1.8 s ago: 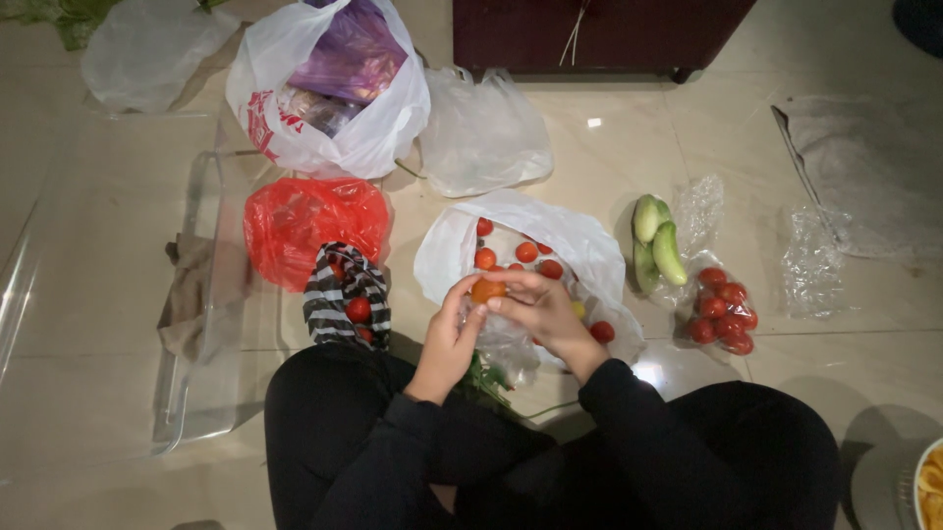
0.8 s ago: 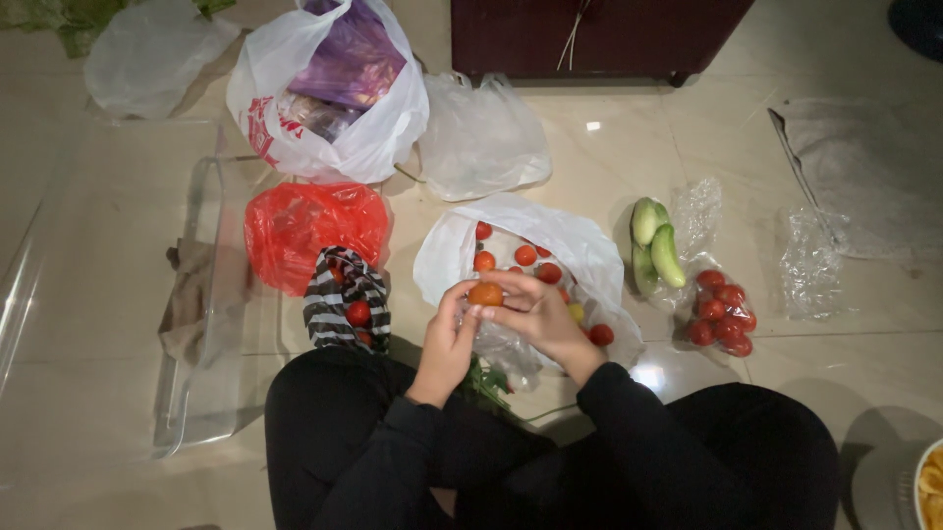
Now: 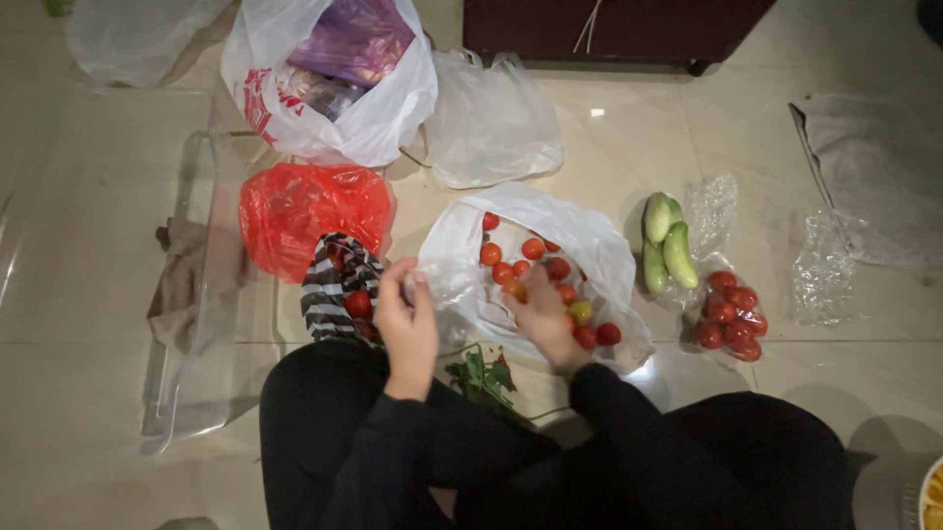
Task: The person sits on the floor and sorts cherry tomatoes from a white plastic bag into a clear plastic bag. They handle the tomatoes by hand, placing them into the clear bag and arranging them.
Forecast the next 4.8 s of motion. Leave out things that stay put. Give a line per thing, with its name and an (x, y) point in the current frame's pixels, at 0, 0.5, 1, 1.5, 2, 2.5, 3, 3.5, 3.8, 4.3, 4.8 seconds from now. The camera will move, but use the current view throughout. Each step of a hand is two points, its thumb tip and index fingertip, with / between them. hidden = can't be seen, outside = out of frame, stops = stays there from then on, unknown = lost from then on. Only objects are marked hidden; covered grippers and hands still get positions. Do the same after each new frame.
small clear plastic bag: (449, 299) (517, 307) (516, 295) (488, 329) (501, 356) (491, 359) (488, 346) (473, 331) (468, 342) (505, 290) (498, 292)
orange oval tomato: (514, 290) hidden hidden hidden hidden hidden hidden (482, 302) stops
red cherry tomato: hidden hidden hidden (522, 248) (481, 302) (476, 311) (508, 314) (491, 327) (485, 333) hidden hidden
left hand: (420, 279)/(413, 262) (499, 275)/(503, 273) (495, 263)/(498, 265) (462, 285)/(481, 263) (489, 306)/(494, 289) (450, 295)/(483, 294) (477, 314)/(474, 284) (463, 305)/(456, 287) (470, 328)/(474, 318) (502, 263)/(495, 258) (481, 262)/(487, 270)
right hand: (501, 296)/(522, 280) (559, 224)/(551, 222) (541, 225)/(535, 232) (535, 235)/(522, 256) (504, 297)/(494, 306) (480, 331)/(479, 292) (506, 333)/(522, 300) (482, 337)/(487, 312) (479, 338)/(478, 321) (550, 270)/(545, 255) (547, 280)/(539, 256)

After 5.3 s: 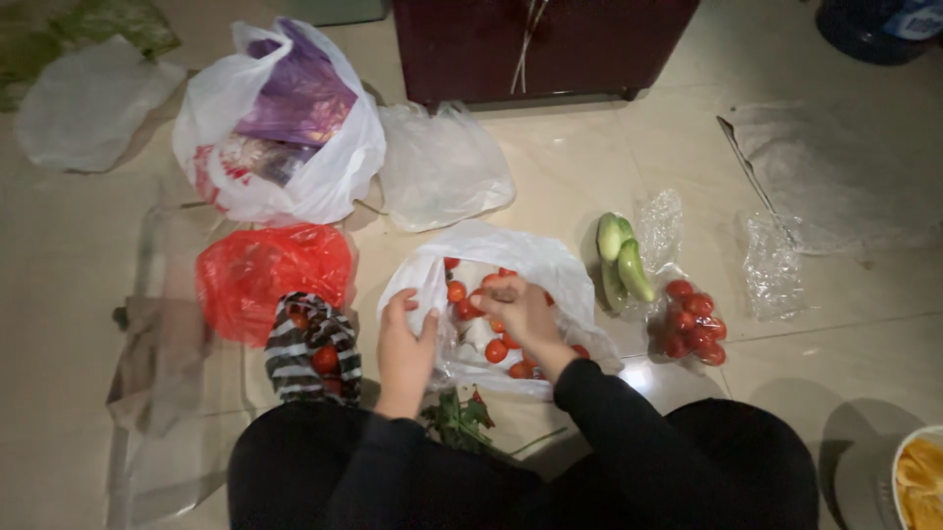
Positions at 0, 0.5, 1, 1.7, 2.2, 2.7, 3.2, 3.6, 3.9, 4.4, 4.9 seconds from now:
small clear plastic bag: (442, 353) (459, 408) (459, 410) (469, 413) (465, 417) (465, 406) (431, 383) (412, 389) (406, 392) (473, 355) (440, 362)
red cherry tomato: (479, 303) (461, 348) (445, 354) (473, 341) (465, 343) (468, 338) (460, 339) (403, 374) (397, 373) (406, 370) (413, 368)
yellow-green tomato: (548, 356) (548, 356) (548, 356) (548, 356) (548, 356) (548, 356) (548, 356) (548, 356) (548, 356) (547, 344) (547, 336)
left hand: (432, 311)/(412, 290) (451, 343)/(451, 329) (420, 338)/(434, 332) (472, 357)/(465, 322) (474, 362)/(462, 321) (472, 361)/(460, 315) (412, 353)/(403, 338) (390, 346)/(395, 357) (389, 345)/(391, 357) (459, 323)/(452, 324) (515, 327)/(516, 306)
right hand: (479, 300)/(485, 291) (472, 330)/(470, 336) (449, 373)/(454, 348) (465, 349)/(474, 327) (482, 332)/(472, 327) (481, 347)/(477, 321) (469, 348)/(478, 325) (409, 391)/(417, 364) (406, 389)/(400, 366) (501, 327)/(494, 316) (543, 339)/(536, 325)

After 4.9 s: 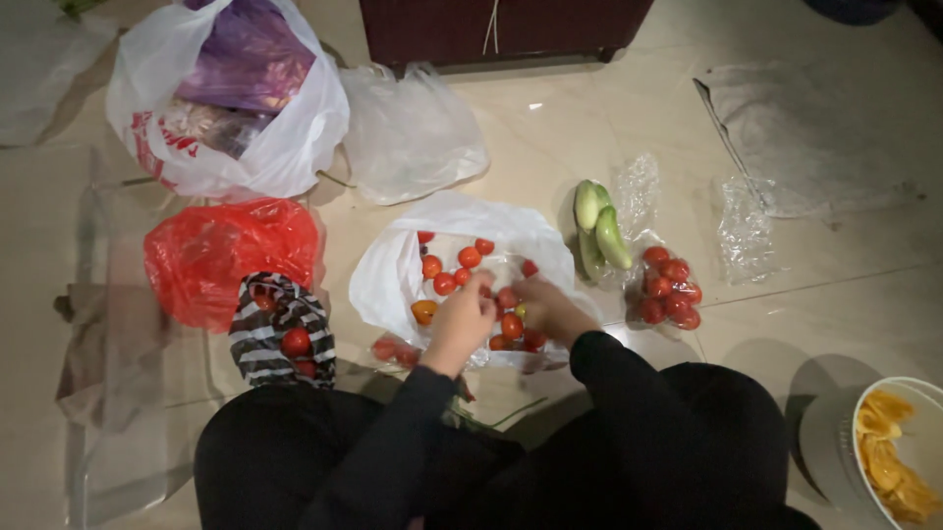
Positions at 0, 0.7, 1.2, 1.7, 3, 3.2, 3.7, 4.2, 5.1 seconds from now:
small clear plastic bag: (413, 342) (429, 373) (386, 377) (414, 375) (367, 349) (395, 338) (405, 347) (426, 347) (424, 373)
red cherry tomato: (385, 349) (381, 358) (377, 366) hidden hidden hidden (388, 354) hidden hidden
yellow-green tomato: (522, 311) (465, 318) (432, 321) (422, 314) (361, 347) (389, 355) hidden hidden hidden
orange-red cherry tomato: hidden hidden hidden hidden hidden hidden hidden (486, 280) (407, 317)
left hand: (489, 302)/(489, 281) (427, 326)/(428, 303) (439, 333)/(430, 297) (405, 323)/(404, 302) (348, 315)/(341, 305) (375, 304)/(371, 297) (473, 288)/(475, 282) (406, 313)/(415, 312) (379, 320)/(402, 311)
right hand: (517, 314)/(510, 299) (462, 292)/(453, 310) (450, 287)/(440, 302) (440, 285)/(419, 315) (371, 352)/(360, 316) (413, 326)/(411, 316) (505, 309)/(497, 290) (476, 279)/(485, 267) (409, 338)/(412, 302)

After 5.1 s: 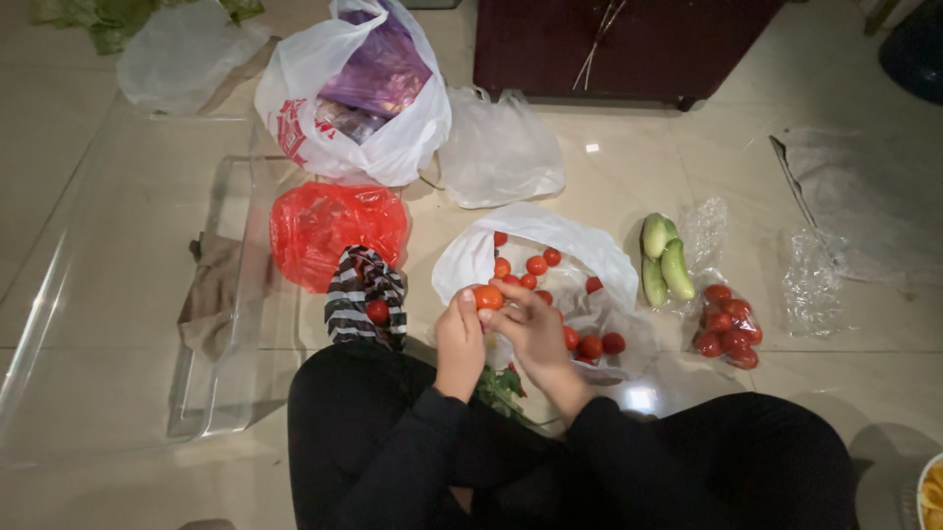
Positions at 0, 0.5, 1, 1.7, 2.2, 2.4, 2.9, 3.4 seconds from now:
small clear plastic bag: (495, 349) (454, 333) (451, 332) (442, 293) (450, 298) (455, 304) (433, 308) (459, 311)
red cherry tomato: hidden (457, 350) (454, 342) (449, 328) (459, 344) (444, 364) (475, 343) hidden
yellow-green tomato: hidden hidden (456, 340) (449, 327) (444, 316) (445, 324) (448, 342) (401, 331)
orange-red cherry tomato: (488, 297) (507, 281) (451, 301) (451, 293) (461, 313) (462, 346) (449, 323) hidden
left hand: (466, 294)/(483, 292) (439, 305)/(433, 264) (430, 300)/(423, 262) (436, 293)/(411, 251) (473, 323)/(466, 288) (472, 308)/(466, 301) (430, 279)/(448, 282) (470, 304)/(466, 301)
right hand: (489, 314)/(493, 285) (525, 277)/(495, 288) (445, 311)/(455, 279) (450, 251)/(446, 241) (451, 243)/(454, 236) (479, 230)/(473, 233) (467, 321)/(465, 317) (526, 305)/(524, 296)

